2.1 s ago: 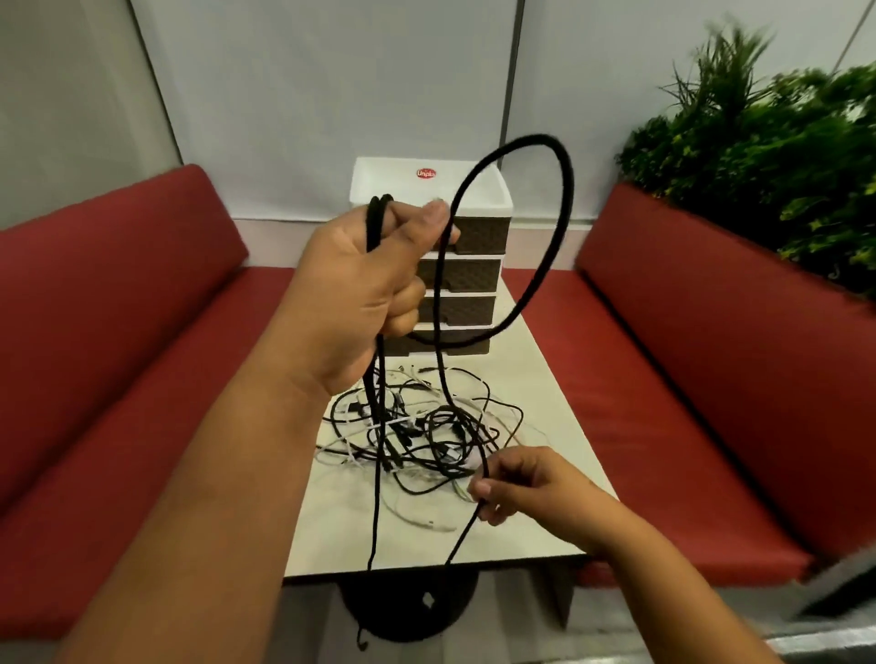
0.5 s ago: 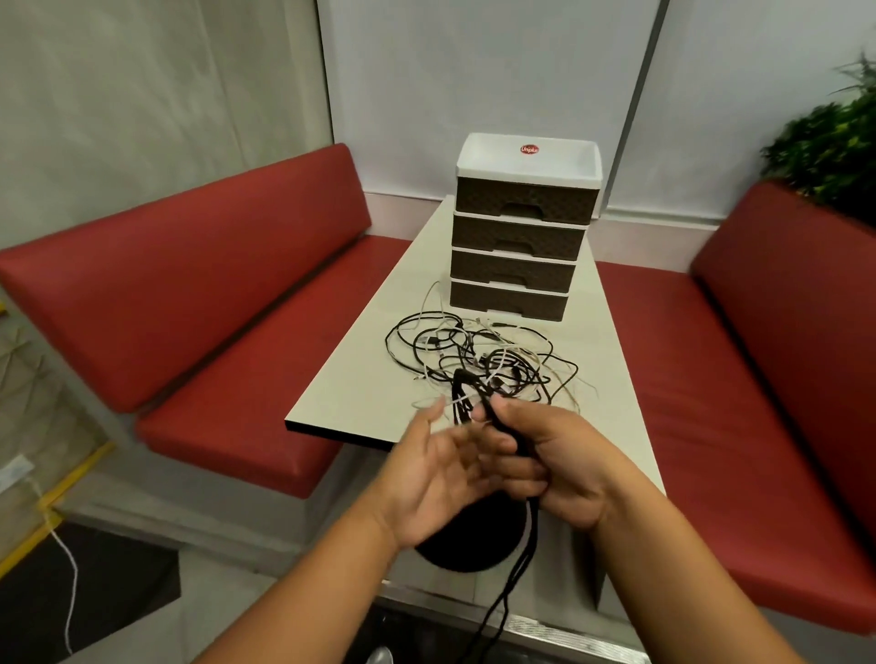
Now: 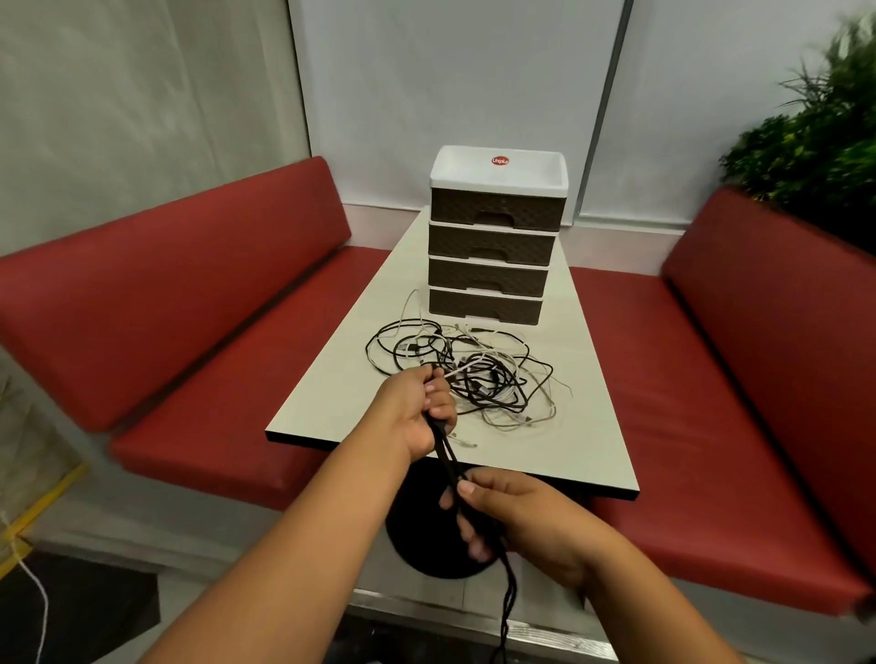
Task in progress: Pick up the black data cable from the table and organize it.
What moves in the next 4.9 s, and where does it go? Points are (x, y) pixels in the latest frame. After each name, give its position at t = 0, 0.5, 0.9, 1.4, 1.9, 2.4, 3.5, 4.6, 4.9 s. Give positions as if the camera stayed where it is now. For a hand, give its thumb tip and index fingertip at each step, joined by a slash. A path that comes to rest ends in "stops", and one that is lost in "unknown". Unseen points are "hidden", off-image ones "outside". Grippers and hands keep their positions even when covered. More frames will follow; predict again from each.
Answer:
bundle of black cables: (452, 472) (477, 436) (479, 455) (466, 428) (458, 411) (407, 390) (368, 340) (413, 359) (428, 363)
black cable with silver plug: hidden hidden hidden hidden hidden (463, 350) (492, 229) (432, 290) (455, 331)
left hand: (436, 372)/(439, 374) (484, 429)/(492, 452) (471, 441)/(486, 455) (462, 368)/(488, 382) (449, 346)/(472, 370) (401, 305)/(415, 327) (377, 267)/(384, 284) (430, 296)/(441, 313) (456, 311)/(458, 324)
right hand: (458, 481)/(442, 506) (482, 374)/(455, 399) (456, 386)/(444, 399) (461, 399)/(446, 425) (458, 394)/(451, 425) (415, 402)/(411, 422) (502, 231)/(495, 235) (424, 317)/(425, 334) (471, 310)/(455, 328)

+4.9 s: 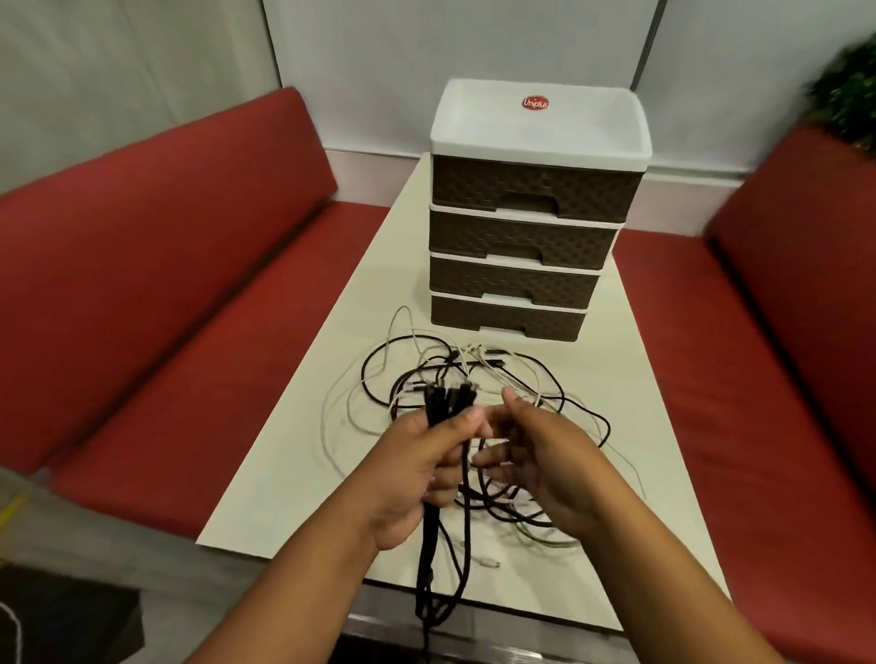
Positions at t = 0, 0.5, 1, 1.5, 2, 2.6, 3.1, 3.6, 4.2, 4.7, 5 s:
bundle of black cables: (431, 520) (436, 511) (431, 486) (400, 472) (351, 429) (287, 476) (255, 577) outside outside outside outside
black cable with silver plug: (479, 472) (563, 450) (489, 503) (444, 539) (340, 567) (392, 519) (435, 338) (568, 381) outside hidden hidden
left hand: (479, 410)/(482, 435) (457, 392)/(479, 409) (420, 337)/(436, 364) (388, 312)/(407, 352) (341, 261)/(356, 297) (275, 306)/(289, 349) (231, 378)/(248, 433) (202, 433)/(225, 502) (254, 514)/(277, 599) (300, 498)/(316, 615) (272, 410)/(307, 502)
right hand: (501, 390)/(474, 421) (528, 354)/(515, 353) (445, 428)/(437, 443) (409, 420)/(406, 458) (329, 494)/(338, 497) (423, 505)/(431, 503) (466, 324)/(456, 329) (575, 263)/(579, 269) (491, 629)/(483, 649) outside outside

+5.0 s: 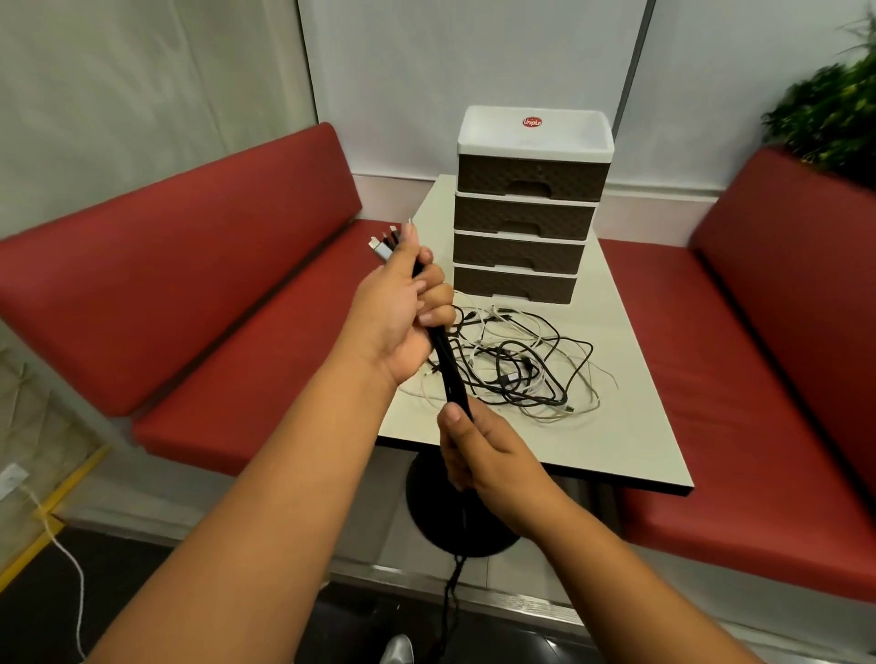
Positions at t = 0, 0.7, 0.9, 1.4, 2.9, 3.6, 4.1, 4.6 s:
bundle of black cables: (450, 376) (435, 409) (439, 399) (418, 354) (421, 345) (476, 376) (502, 395) (504, 408)
dark braided cable: hidden hidden (506, 369) (501, 349) (518, 287) (526, 333) (553, 349) (595, 375)
left hand: (411, 225)/(429, 258) (400, 289)/(416, 311) (411, 278)/(424, 305) (413, 253)/(419, 274) (449, 269)/(456, 283) (471, 286)/(482, 297) (522, 302)/(526, 324) (493, 293)/(503, 315)
right hand: (440, 403)/(454, 440) (428, 437)/(436, 466) (431, 435)/(426, 456) (502, 356)/(497, 359) (531, 253)/(526, 261) (521, 352)/(505, 360) (530, 315)/(520, 349) (502, 373)/(496, 388)

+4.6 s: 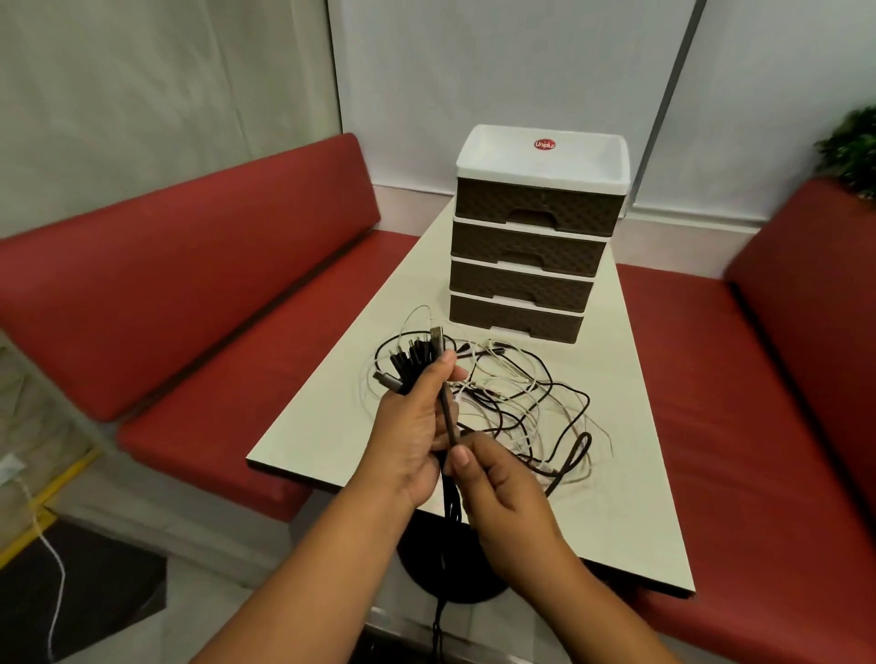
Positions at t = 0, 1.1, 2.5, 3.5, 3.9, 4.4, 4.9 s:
bundle of black cables: (450, 496) (408, 431) (378, 378) (381, 508) (381, 528) (413, 503) (396, 490)
dark braided cable: (550, 486) (504, 434) (494, 272) (488, 497) outside hidden hidden
left hand: (453, 352)/(463, 378) (394, 312)/(382, 344) (394, 282)/(379, 303) (395, 356)/(359, 383) (401, 348)/(346, 389) (452, 328)/(382, 366) (404, 298)/(346, 362)
right hand: (451, 453)/(439, 474) (506, 411)/(504, 423) (517, 223)/(505, 240) (500, 414)/(492, 447) (453, 547)/(466, 569) (373, 535)/(390, 546) (374, 554)/(384, 588)

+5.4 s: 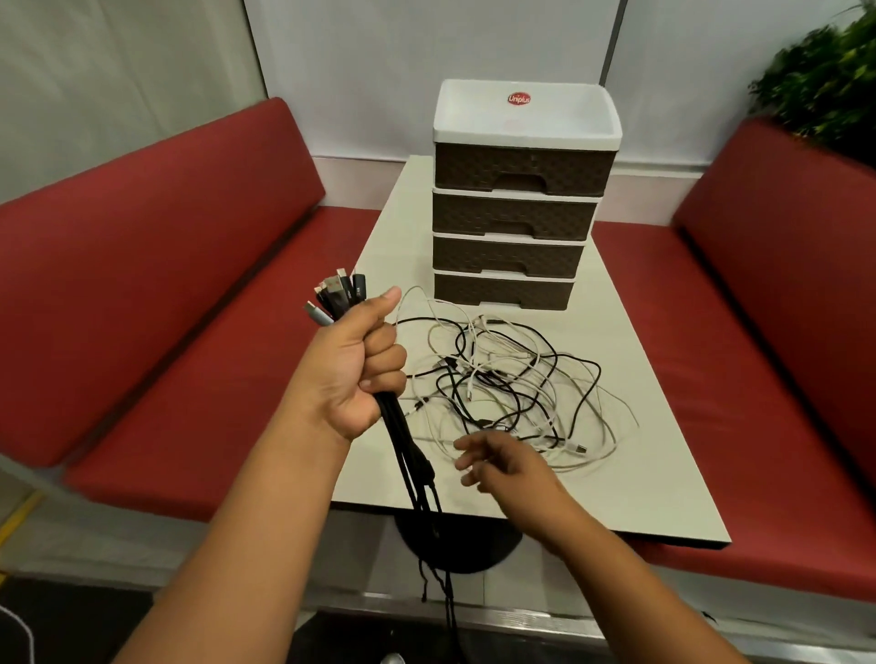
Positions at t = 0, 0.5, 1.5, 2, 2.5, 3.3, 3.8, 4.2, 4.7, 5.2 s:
bundle of black cables: (401, 438) (368, 387) (354, 374) (345, 375) (354, 371) (369, 368) (358, 385) (348, 384) (361, 371) (355, 354)
black USB cable: (472, 397) (472, 397) (472, 397) (412, 391) (446, 280) (436, 340) (423, 386) (456, 414) (437, 460) (397, 489)
left hand: (396, 294)/(362, 333) (374, 275)/(343, 303) (368, 288)/(348, 302) (358, 290)/(338, 304) (372, 284)/(355, 299) (388, 270)/(396, 289) (410, 311)/(405, 325) (389, 293)/(402, 314) (381, 270)/(385, 285) (364, 266)/(360, 289)
right hand: (485, 469)/(456, 449) (459, 361)/(444, 361) (451, 336)/(447, 321) (394, 372)/(393, 373) (422, 254)/(410, 265) (397, 288)/(386, 300) (413, 296)/(410, 315) (425, 285)/(409, 278) (392, 313)/(380, 309) (359, 343)/(353, 365)

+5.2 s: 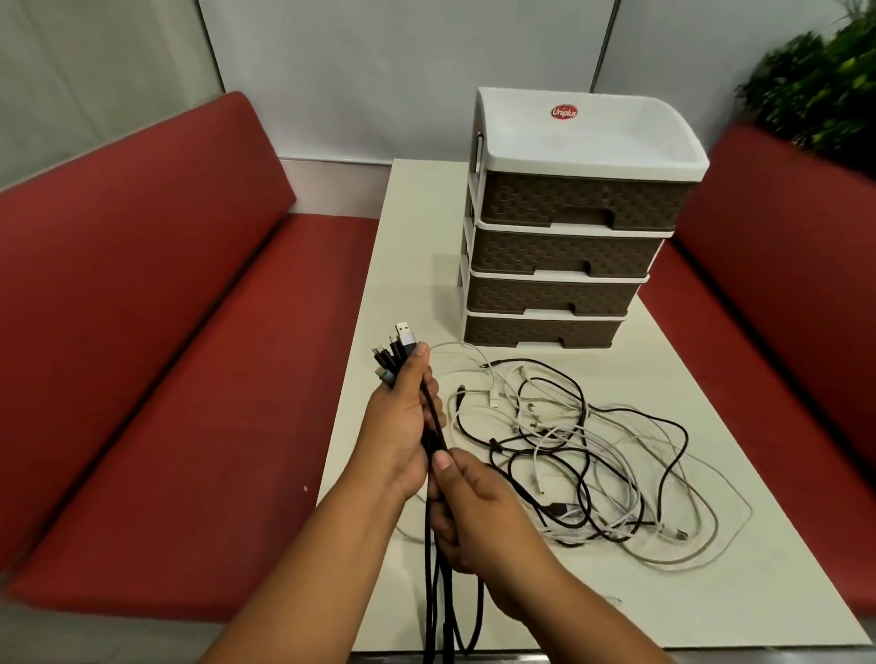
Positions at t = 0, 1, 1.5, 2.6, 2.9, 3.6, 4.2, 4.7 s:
bundle of black cables: (435, 472) (420, 497) (458, 498) (473, 499) (485, 506) (568, 627) outside outside
black USB cable: (476, 616) (477, 494) (495, 281) (495, 389) (572, 391) (699, 464) outside outside
left hand: (428, 343)/(429, 376) (391, 338)/(406, 371) (495, 364)/(498, 358) (470, 338)/(481, 357) (482, 344)/(495, 361) (575, 415)/(597, 440) (816, 652)/(823, 650) (718, 655)/outside
right hand: (437, 455)/(438, 492) (516, 450)/(501, 447) (513, 296)/(514, 289) (617, 362)/(607, 368) (676, 311)/(659, 294) (720, 425)/(710, 446) outside outside

